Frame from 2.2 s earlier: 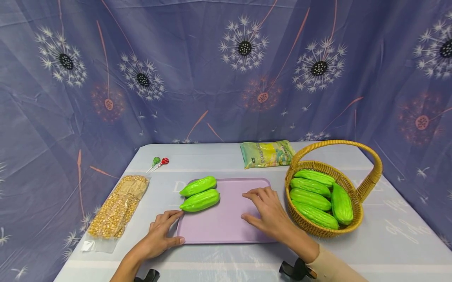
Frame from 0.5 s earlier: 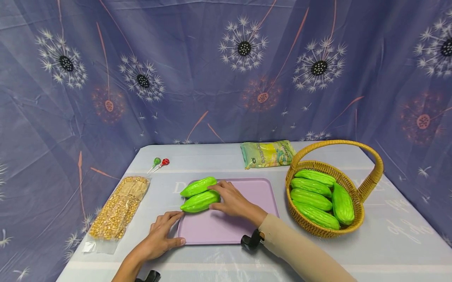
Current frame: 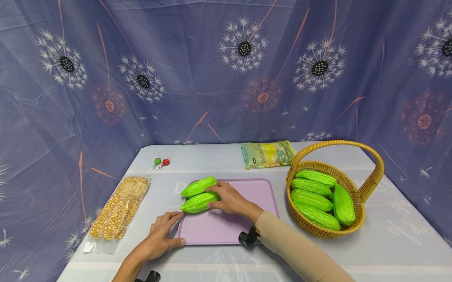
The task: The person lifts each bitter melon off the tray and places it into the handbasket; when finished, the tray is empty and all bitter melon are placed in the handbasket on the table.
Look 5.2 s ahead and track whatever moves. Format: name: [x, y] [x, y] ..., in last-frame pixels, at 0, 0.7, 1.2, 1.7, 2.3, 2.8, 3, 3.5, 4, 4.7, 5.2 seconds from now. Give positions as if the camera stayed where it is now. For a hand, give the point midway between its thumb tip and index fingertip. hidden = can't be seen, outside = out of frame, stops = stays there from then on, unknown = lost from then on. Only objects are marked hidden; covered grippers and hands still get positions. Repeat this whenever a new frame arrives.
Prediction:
green bitter melon: [201, 202] [203, 205] [208, 206] [209, 209] [215, 208] [232, 205] [240, 203] [261, 199] [287, 192] [312, 184] [318, 179]
right hand: [205, 200] [209, 203] [214, 207] [215, 208] [223, 208] [240, 205] [248, 204] [271, 201] [298, 195] [325, 186] [332, 180]

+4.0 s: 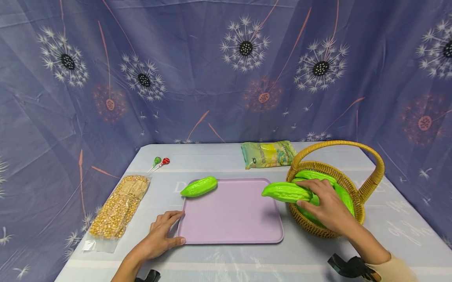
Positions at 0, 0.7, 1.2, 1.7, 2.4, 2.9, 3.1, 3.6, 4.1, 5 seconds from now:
green bitter melon: [287, 192] [312, 184] [318, 179] [319, 173] [317, 174] stops
right hand: [299, 195] [326, 187] [332, 180] [331, 175] [328, 175] stops

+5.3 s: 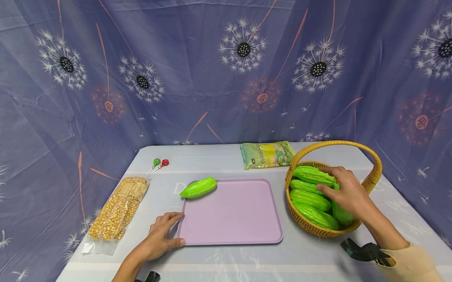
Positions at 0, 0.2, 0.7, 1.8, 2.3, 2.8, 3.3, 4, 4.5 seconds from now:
right hand: [321, 178] [315, 182] [295, 189] [239, 195] [224, 194] [215, 193] [208, 191] [202, 187] [198, 189]

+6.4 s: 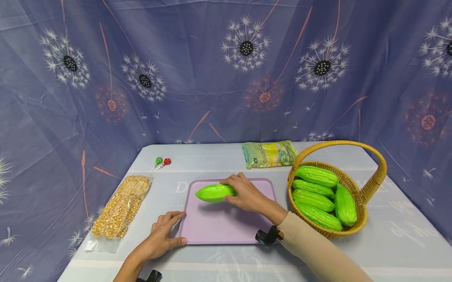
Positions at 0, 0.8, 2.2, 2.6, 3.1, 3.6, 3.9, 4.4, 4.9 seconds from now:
green bitter melon: [216, 193] [241, 194] [303, 196] [314, 194] [319, 190] [318, 188] stops
right hand: [221, 193] [247, 193] [312, 198] [324, 196] [331, 192] [329, 189] stops

